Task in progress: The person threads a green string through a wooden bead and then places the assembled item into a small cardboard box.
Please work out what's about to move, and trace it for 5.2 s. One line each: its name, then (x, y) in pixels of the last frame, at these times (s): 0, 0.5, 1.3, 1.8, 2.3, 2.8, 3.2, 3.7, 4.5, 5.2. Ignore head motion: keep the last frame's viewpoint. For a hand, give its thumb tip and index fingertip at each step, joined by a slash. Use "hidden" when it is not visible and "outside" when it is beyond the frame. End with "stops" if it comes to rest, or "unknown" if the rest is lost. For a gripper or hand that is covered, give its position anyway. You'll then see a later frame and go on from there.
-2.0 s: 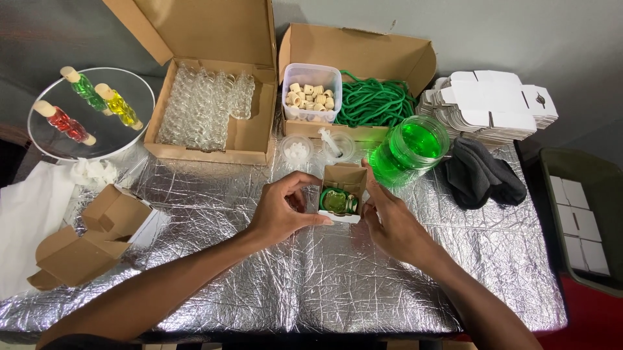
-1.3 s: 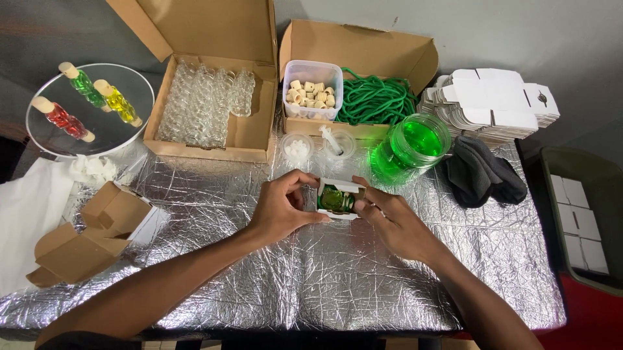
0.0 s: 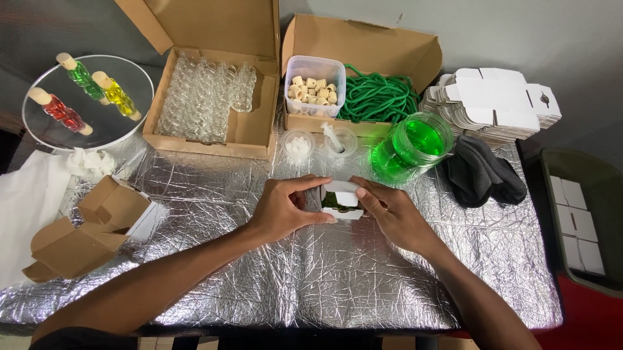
small white cardboard box: (342, 199) (341, 200) (340, 199) (338, 198) (340, 202) (336, 209) (338, 205) (335, 209) (333, 207) (334, 229)
left hand: (327, 225)/(326, 187) (328, 220)/(328, 185) (329, 216)/(330, 182) (328, 212)/(326, 185) (322, 209)/(330, 184) (325, 217)/(325, 199) (324, 211)/(327, 197) (328, 240)/(332, 186) (330, 245)/(333, 185) (326, 263)/(335, 206)
right hand: (362, 193)/(348, 184) (358, 197)/(345, 183) (353, 206)/(343, 193) (351, 222)/(342, 190) (351, 225)/(344, 195) (351, 234)/(343, 207) (353, 222)/(342, 199) (369, 221)/(350, 178) (336, 237)/(347, 187) (336, 255)/(350, 210)

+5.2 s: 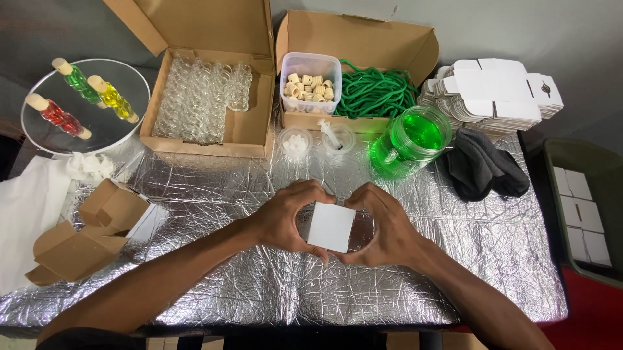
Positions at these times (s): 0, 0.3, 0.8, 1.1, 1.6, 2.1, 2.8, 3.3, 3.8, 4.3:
small white cardboard box: (331, 227) (338, 215) (339, 205) (332, 199) (331, 209) (335, 217) (338, 216) stops
left hand: (324, 261)/(332, 204) (329, 256)/(334, 178) (326, 226)/(335, 190) (321, 212)/(322, 190) (325, 221)/(324, 202) (326, 219)/(325, 206) (329, 227)/(331, 165) (333, 232)/(334, 166) (335, 231)/(336, 161) (332, 227)/(330, 164)
right hand: (334, 253)/(347, 207) (341, 244)/(358, 199) (340, 226)/(360, 190) (333, 230)/(344, 188) (341, 224)/(344, 207) (338, 254)/(332, 184) (331, 239)/(342, 192) (326, 235)/(327, 197) (327, 235)/(328, 195) (341, 214)/(327, 191)

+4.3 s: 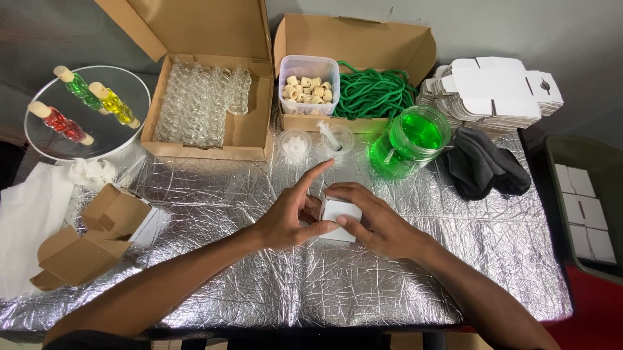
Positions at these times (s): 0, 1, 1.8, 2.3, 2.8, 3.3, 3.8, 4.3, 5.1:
small white cardboard box: (340, 220) (336, 201) (338, 206) (332, 212) (335, 208) (320, 208) (322, 220) (343, 211) (336, 220)
left hand: (332, 229)/(329, 165) (326, 205)/(329, 175) (332, 236)/(326, 189) (323, 203)/(325, 172) (329, 236)/(321, 187) (320, 221)/(310, 155) (324, 235)/(316, 157) (334, 241)/(335, 187) (328, 253)/(323, 192)
right hand: (341, 216)/(326, 193) (341, 227)/(349, 183) (342, 228)/(346, 191) (341, 227)/(341, 168) (342, 235)/(341, 192) (337, 248)/(333, 184) (325, 238)/(324, 205) (335, 238)/(349, 188) (342, 249)/(341, 202)

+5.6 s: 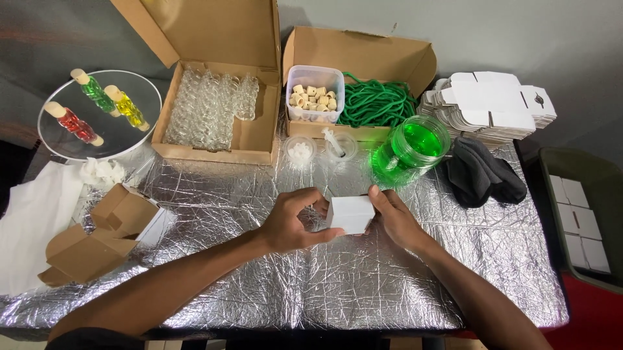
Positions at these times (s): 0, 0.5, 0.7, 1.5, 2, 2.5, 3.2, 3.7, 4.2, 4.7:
small white cardboard box: (350, 215) (337, 193) (339, 196) (336, 223) (330, 212) (335, 214) (337, 207) (343, 205) (341, 197) (338, 203)
left hand: (337, 234)/(327, 214) (328, 204)/(321, 201) (335, 203)/(327, 207) (336, 230)/(344, 186) (326, 216)/(342, 189) (329, 215)/(330, 225) (327, 208)/(337, 219) (332, 204)/(338, 224) (327, 199)/(330, 218) (342, 218)/(336, 184)
right hand: (372, 186)/(357, 219) (370, 195)/(356, 174) (361, 225)/(352, 167) (344, 239)/(334, 197) (336, 236)/(330, 207) (334, 238)/(337, 191) (341, 231)/(342, 179) (358, 225)/(347, 183) (337, 231)/(351, 173) (339, 231)/(340, 182)

